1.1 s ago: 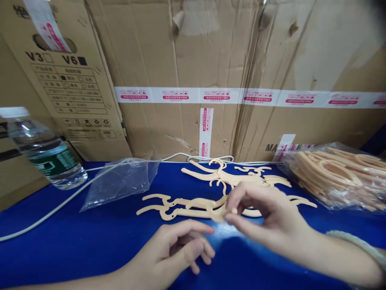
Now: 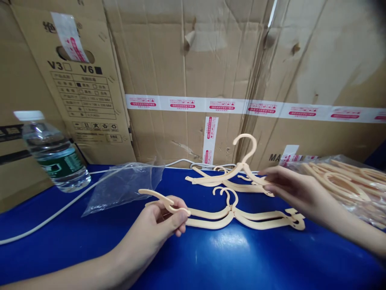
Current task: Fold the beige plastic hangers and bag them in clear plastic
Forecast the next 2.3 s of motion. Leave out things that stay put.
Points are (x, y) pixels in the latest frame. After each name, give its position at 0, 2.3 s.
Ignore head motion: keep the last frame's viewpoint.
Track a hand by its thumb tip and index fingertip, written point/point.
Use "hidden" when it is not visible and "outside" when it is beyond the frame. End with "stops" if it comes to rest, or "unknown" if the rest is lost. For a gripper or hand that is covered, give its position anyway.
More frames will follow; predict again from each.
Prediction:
beige folding plastic hanger: (241, 167) (235, 228)
small beige hanger end piece: (166, 202) (154, 238)
left hand: (192, 208)/(185, 212) outside
right hand: (264, 185)/(262, 181) (274, 242)/(273, 253)

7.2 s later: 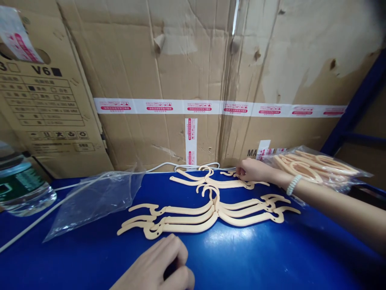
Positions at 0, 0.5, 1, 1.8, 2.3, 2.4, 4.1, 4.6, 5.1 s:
beige folding plastic hanger: (205, 180) (205, 180) (205, 180) (206, 176) (230, 183) (230, 190) (218, 218) (219, 219) (220, 213)
small beige hanger end piece: (239, 174) (225, 199) (172, 226) (156, 213) (144, 202) (147, 204) hidden (142, 236) (148, 226)
right hand: (243, 175)/(240, 177) (230, 204)/(226, 201) (208, 226)/(191, 216) (226, 181)/(226, 182) (248, 201)/(245, 197) (250, 205)/(246, 202) (250, 229)/(251, 237) (252, 221)/(253, 230) (253, 215)/(252, 219)

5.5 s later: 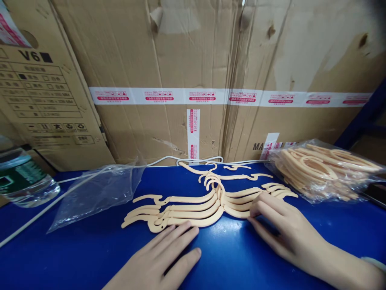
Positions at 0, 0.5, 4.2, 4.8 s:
small beige hanger end piece: (235, 168) (235, 168) (206, 173) (156, 212)
left hand: (184, 278)/(199, 251) (185, 276)/(203, 262) (193, 275)/(203, 236) (172, 213)/(171, 223)
right hand: (254, 214)/(254, 221) (258, 234)/(253, 242) (224, 176)/(228, 176) (223, 178)/(220, 178)

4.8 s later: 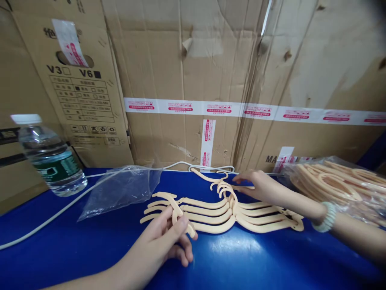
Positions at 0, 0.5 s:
beige folding plastic hanger: (223, 181) (233, 164)
small beige hanger end piece: (177, 212) (167, 201)
left hand: (191, 214)/(187, 225) (188, 206)/(178, 215)
right hand: (236, 188)/(232, 187) (253, 178)/(257, 179)

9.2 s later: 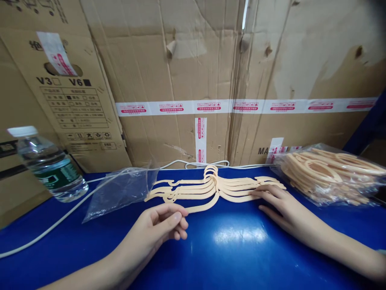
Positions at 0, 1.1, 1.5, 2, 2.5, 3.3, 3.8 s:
beige folding plastic hanger: (218, 194) (241, 166) (223, 192) (224, 201) (224, 201) (223, 268) (230, 262)
small beige hanger end piece: hidden (172, 199) (186, 213) (181, 213) (180, 210) (205, 230) (218, 228)
left hand: (189, 214)/(188, 217) (186, 219)/(179, 196) (188, 231)/(189, 204) (183, 214)/(187, 215) (185, 210)/(186, 209) (202, 243)/(200, 244) outside/(214, 239)
right hand: (260, 205)/(249, 196) (277, 198)/(279, 195) (269, 217)/(264, 215) (299, 213)/(271, 202) (270, 210)/(259, 201) outside/(242, 261) outside/(245, 252)

